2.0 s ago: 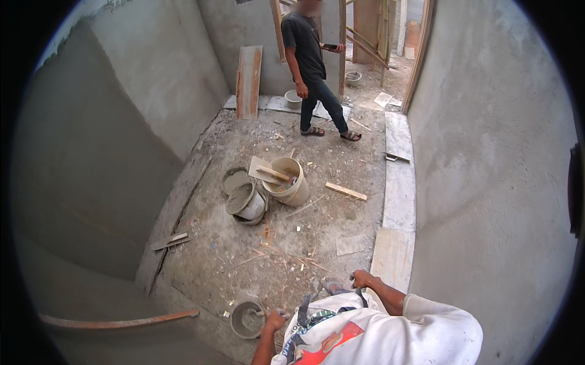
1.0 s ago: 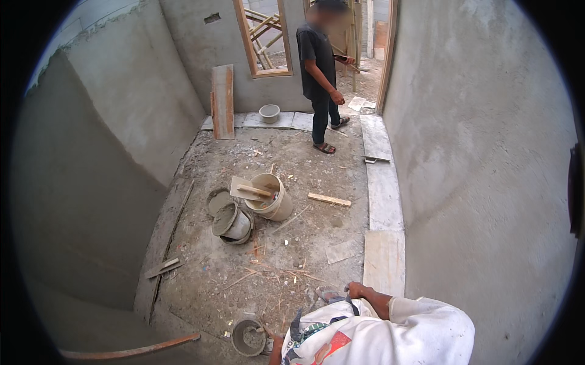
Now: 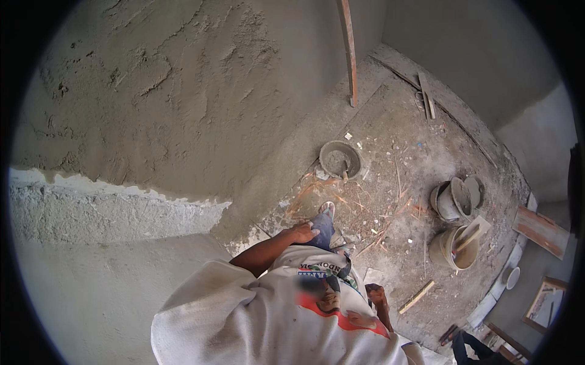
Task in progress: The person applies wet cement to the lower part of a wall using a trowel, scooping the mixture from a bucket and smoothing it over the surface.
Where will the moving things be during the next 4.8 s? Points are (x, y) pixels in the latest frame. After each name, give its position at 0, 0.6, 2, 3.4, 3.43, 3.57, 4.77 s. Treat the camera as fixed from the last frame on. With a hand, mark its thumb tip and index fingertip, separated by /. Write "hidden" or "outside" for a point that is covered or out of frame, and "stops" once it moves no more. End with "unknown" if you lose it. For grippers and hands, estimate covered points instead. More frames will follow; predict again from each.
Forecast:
small pink plastic cup: hidden hidden (481, 244) (478, 233) (478, 230) (478, 219) (469, 229)
left hand: (319, 233)/(311, 226) (320, 228)/(311, 228) (388, 216)/(383, 215) (408, 276)/(397, 264) (408, 275)/(397, 263) (405, 274)/(396, 263) (411, 269)/(397, 271)
right hand: (363, 290)/(362, 285) (391, 275)/(391, 274) (446, 261)/(443, 263) (468, 249)/(467, 249) (468, 247)/(468, 247) (468, 238)/(468, 237) (460, 239)/(461, 240)

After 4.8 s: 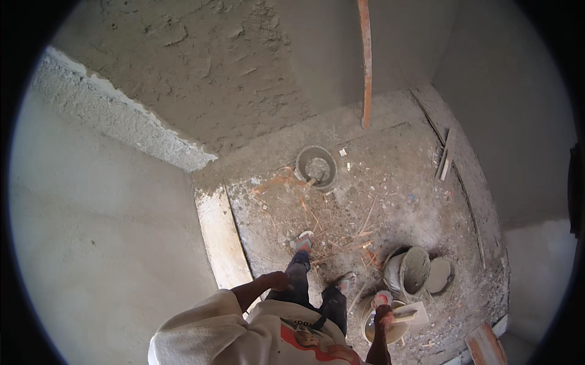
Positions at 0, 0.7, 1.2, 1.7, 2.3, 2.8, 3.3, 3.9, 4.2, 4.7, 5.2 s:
small gray cement bucket: (316, 167) (316, 167) (316, 167) (316, 167) (316, 167) (327, 169) (321, 165) (287, 172) (285, 177) (280, 173) (279, 173)
pointed trowel with wooden handle: (314, 177) (314, 177) (314, 177) (314, 177) (323, 171) (324, 174) (333, 151) (338, 151) (341, 150) (306, 154) (290, 156)
left hand: (293, 290)/(284, 283) (293, 291)/(294, 289) (304, 255)/(299, 261) (318, 218)/(315, 232) (324, 197)/(321, 199) (321, 183)/(319, 187) (311, 171)/(311, 172) (280, 179)/(282, 183) (273, 188)/(277, 192) (264, 179)/(270, 184) (262, 176)/(267, 184)
right hand: (379, 306)/(380, 308) (348, 227)/(350, 226) (370, 253)/(373, 252) (361, 177)/(372, 173) (315, 179)/(311, 180) (314, 167)/(312, 167) (325, 146)/(323, 144) (353, 147)/(355, 142) (343, 155)/(346, 150) (308, 145)/(312, 141) (299, 149)/(301, 147)

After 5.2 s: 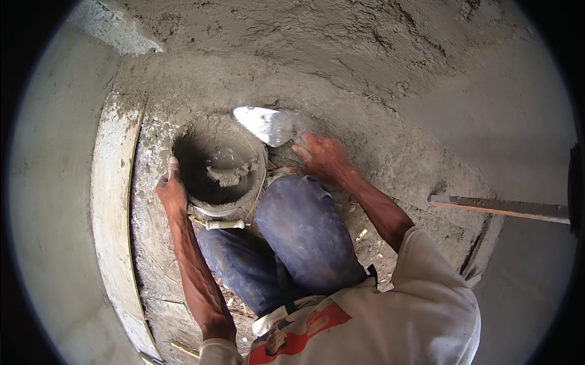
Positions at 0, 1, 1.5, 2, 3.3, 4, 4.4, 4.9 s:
pointed trowel with wooden handle: (272, 127) (250, 142) (357, 178) (357, 121) (342, 142) (411, 158) (434, 170) (435, 189)
left hand: (173, 160)/(179, 180) (180, 151)/(185, 172) (176, 155)/(178, 172) (177, 155)/(180, 172) (173, 162)/(181, 175) (168, 172)/(176, 178) (173, 168)/(181, 178) (174, 169)/(182, 180)
right hand: (300, 153)/(309, 145) (289, 156)/(308, 149) (370, 183)/(380, 182) (365, 144)/(379, 145) (352, 165)/(363, 163) (397, 170)/(404, 172) (417, 180)/(420, 185) (413, 196)/(417, 199)

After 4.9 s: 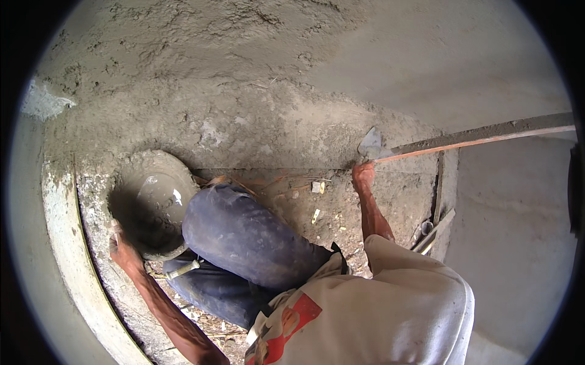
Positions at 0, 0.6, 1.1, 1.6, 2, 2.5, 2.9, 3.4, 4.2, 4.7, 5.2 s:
pointed trowel with wooden handle: (369, 146) (291, 114) (225, 123) (193, 132) (232, 167) (207, 166) (165, 131) (155, 149) (172, 123) (147, 114) (214, 157)
right hand: (351, 160)/(356, 162) (299, 142)/(308, 139) (250, 120)/(264, 115) (221, 133)/(235, 122) (257, 162)/(270, 151) (229, 156)/(238, 142) (183, 121)/(194, 112) (190, 147)/(200, 129) (191, 116)/(200, 106) (178, 110)/(190, 100) (240, 150)/(250, 138)

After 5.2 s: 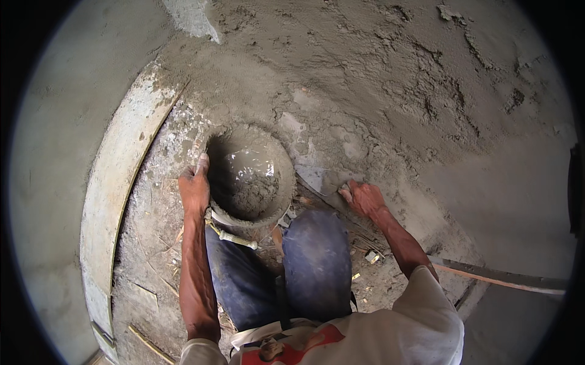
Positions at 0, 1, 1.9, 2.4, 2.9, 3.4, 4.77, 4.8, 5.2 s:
small gray cement bucket: (249, 176) (249, 176) (244, 185) (248, 178) (244, 180) (241, 177) (238, 173) (237, 174) (234, 180)
pointed trowel with wooden handle: (318, 180) (334, 189) (306, 168) (261, 114) (285, 125) (254, 90) (252, 91) (247, 85) (236, 77)
left hand: (205, 156)/(206, 178) (205, 156)/(207, 177) (200, 170)/(203, 185) (203, 162)/(206, 179) (201, 168)/(204, 184) (198, 166)/(203, 177) (193, 170)/(198, 185) stops
right hand: (343, 190)/(354, 185) (356, 199)/(365, 196) (328, 171)/(339, 164) (280, 115)/(294, 113) (307, 128)/(319, 124) (291, 104)/(303, 100) (265, 99)/(276, 97) (260, 91)/(271, 89) (259, 87)/(272, 83)

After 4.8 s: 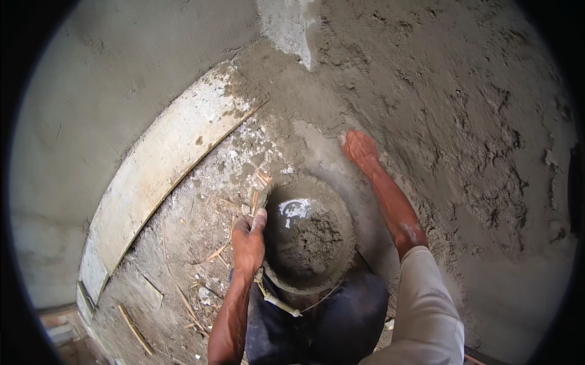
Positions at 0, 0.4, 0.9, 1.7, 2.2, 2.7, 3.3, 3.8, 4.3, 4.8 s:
small gray cement bucket: (306, 233) (299, 236) (299, 242) (303, 243) (287, 245) (299, 266) (287, 270) (290, 273) (288, 275) (291, 279)
pointed trowel with wooden handle: (327, 130) (321, 120) (337, 169) (359, 188) (368, 182) (336, 231) (301, 273) (295, 256) (310, 243) (321, 240)
left hand: (259, 213)/(260, 229) (257, 213)/(259, 223) (251, 222)/(253, 234) (262, 218)/(260, 227) (245, 226)/(246, 230) (276, 249)/(266, 240) (259, 263)/(257, 254) (254, 268)/(255, 268) (257, 270)/(257, 267) (265, 277)/(261, 271)
right hand: (340, 141)/(350, 142) (344, 141)/(356, 139) (356, 183)/(367, 181) (381, 205)/(387, 200) (389, 211)/(395, 200) (359, 261)/(356, 245) (319, 280)/(312, 289) (320, 275)/(316, 265) (335, 261)/(333, 249) (358, 265)/(356, 253)

